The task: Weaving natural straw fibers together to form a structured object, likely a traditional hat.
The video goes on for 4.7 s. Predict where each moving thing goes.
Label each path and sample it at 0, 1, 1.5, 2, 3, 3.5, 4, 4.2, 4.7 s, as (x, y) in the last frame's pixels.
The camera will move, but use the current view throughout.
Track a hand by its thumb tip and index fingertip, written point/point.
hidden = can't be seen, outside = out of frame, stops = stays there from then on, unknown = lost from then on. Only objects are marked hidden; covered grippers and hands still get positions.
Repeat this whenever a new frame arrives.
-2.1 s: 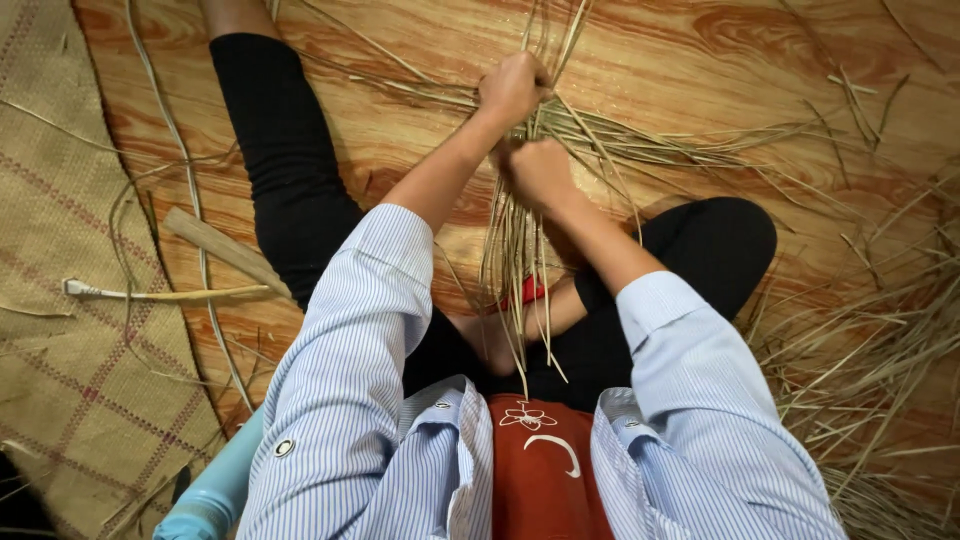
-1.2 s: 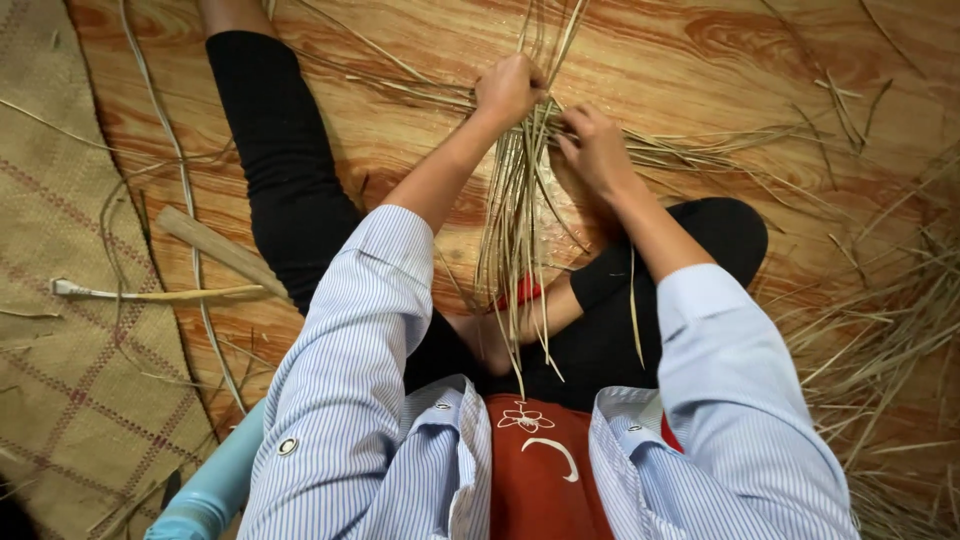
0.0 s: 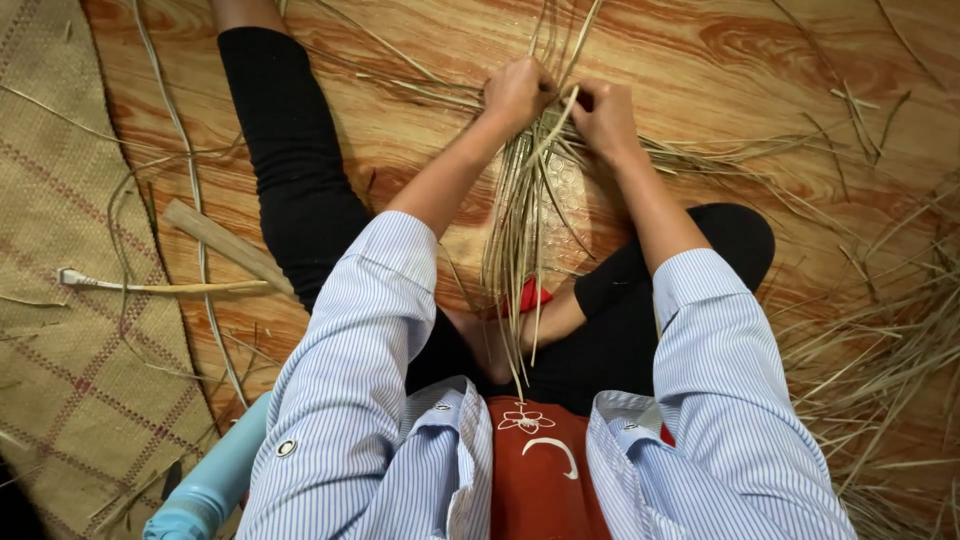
right hand: (567, 103)/(560, 94) (522, 333)/(521, 318) (608, 230)/(596, 230) (590, 4)/(586, 12) outside (595, 43)/(582, 21) (554, 92)/(559, 80) (555, 103)/(555, 92) (554, 103)/(557, 98)

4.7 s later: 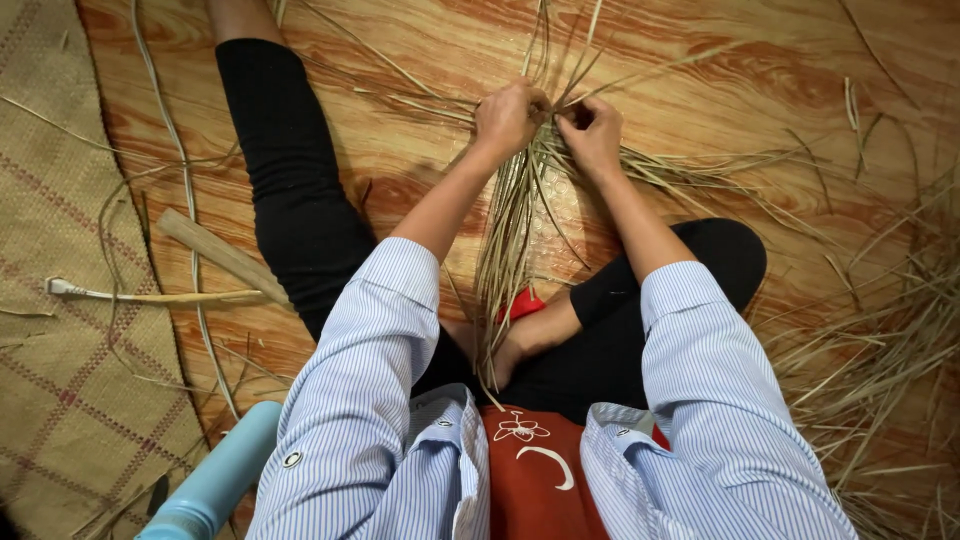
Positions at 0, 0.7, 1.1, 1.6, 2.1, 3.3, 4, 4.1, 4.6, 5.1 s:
left hand: (536, 115)/(542, 113) (548, 112)/(548, 110) (547, 118)/(551, 114) (549, 111)/(552, 109) (556, 131)/(551, 122) (535, 117)/(518, 73) (541, 116)/(510, 72) (537, 115)/(511, 77) (542, 113)/(513, 82) (530, 117)/(523, 113)
right hand: (559, 119)/(562, 115) (558, 122)/(550, 121) (565, 116)/(562, 111) (561, 113)/(562, 106) (553, 109)/(568, 111) (541, 80)/(538, 81) (536, 114)/(535, 99) (537, 116)/(535, 99) (531, 109)/(540, 108) (537, 113)/(537, 110)

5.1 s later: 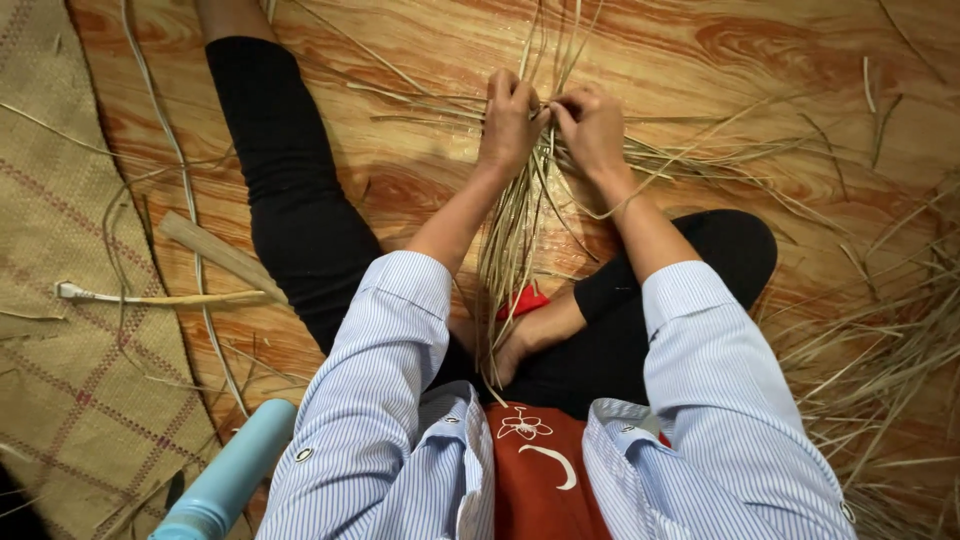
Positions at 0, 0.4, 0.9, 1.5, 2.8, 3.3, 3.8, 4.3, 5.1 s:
left hand: (543, 109)/(536, 104) (543, 110)/(532, 102) (549, 106)/(550, 103) (542, 99)/(550, 99) (549, 103)/(544, 98) (539, 88)/(548, 94) (539, 93)/(542, 96) (538, 100)/(541, 109) (540, 92)/(536, 105)

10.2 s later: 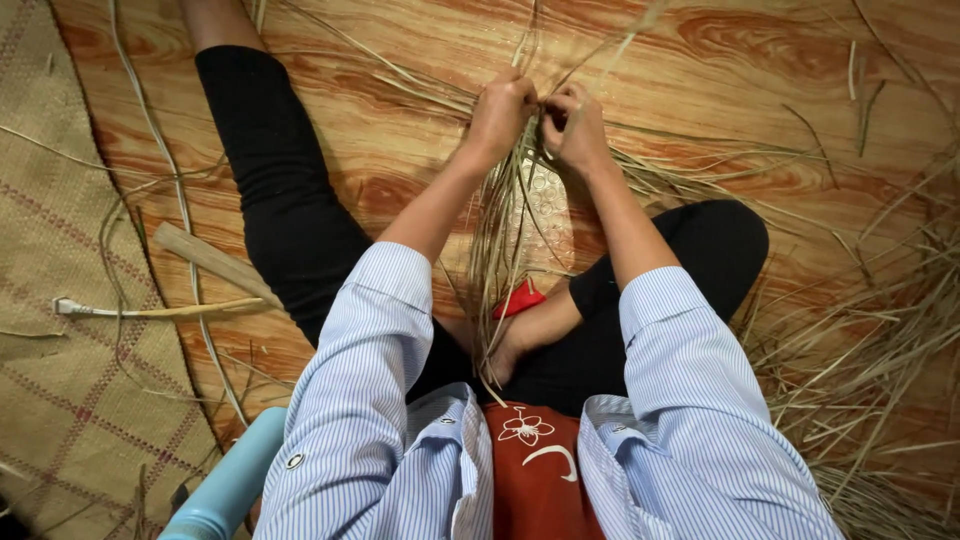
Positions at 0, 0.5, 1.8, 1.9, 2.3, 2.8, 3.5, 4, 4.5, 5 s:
left hand: (527, 99)/(535, 110) (528, 148)/(522, 113) (507, 100)/(509, 89) (516, 106)/(513, 105) (524, 108)/(526, 114) (519, 108)/(529, 107) (529, 104)/(534, 105) (541, 108)/(544, 105) (536, 104)/(541, 103) (533, 103)/(541, 105)
right hand: (545, 118)/(539, 105) (538, 110)/(542, 103) (540, 106)/(540, 105) (538, 106)/(539, 108) (534, 105)/(538, 115) (549, 95)/(545, 107) (539, 109)/(539, 112) (544, 114)/(543, 109) (550, 123)/(550, 118) (553, 123)/(551, 114)

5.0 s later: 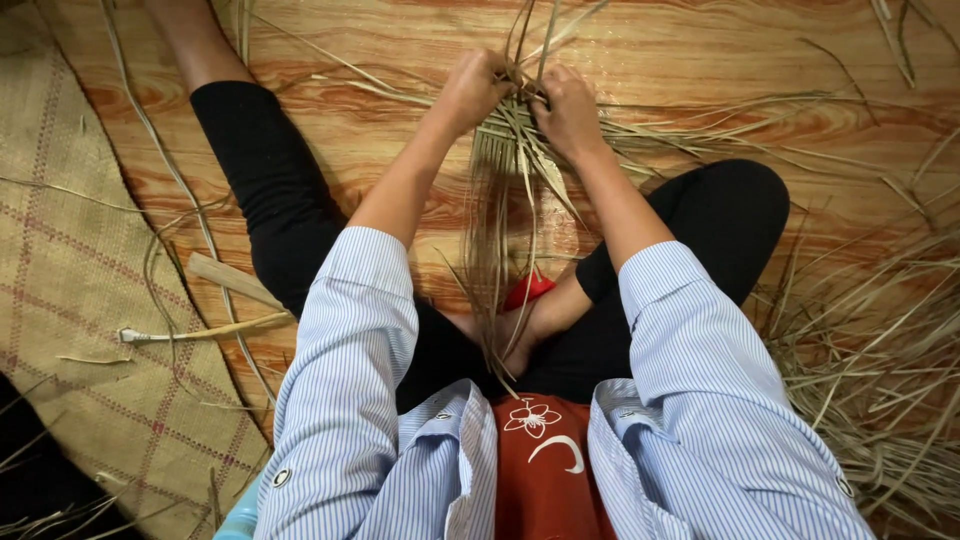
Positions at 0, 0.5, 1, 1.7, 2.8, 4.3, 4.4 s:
right hand: (537, 100)/(534, 92) (540, 98)/(529, 95) (534, 95)/(527, 90) (530, 91)/(524, 87) (525, 84)/(526, 85) (527, 95)/(522, 94) (526, 96)/(523, 97)

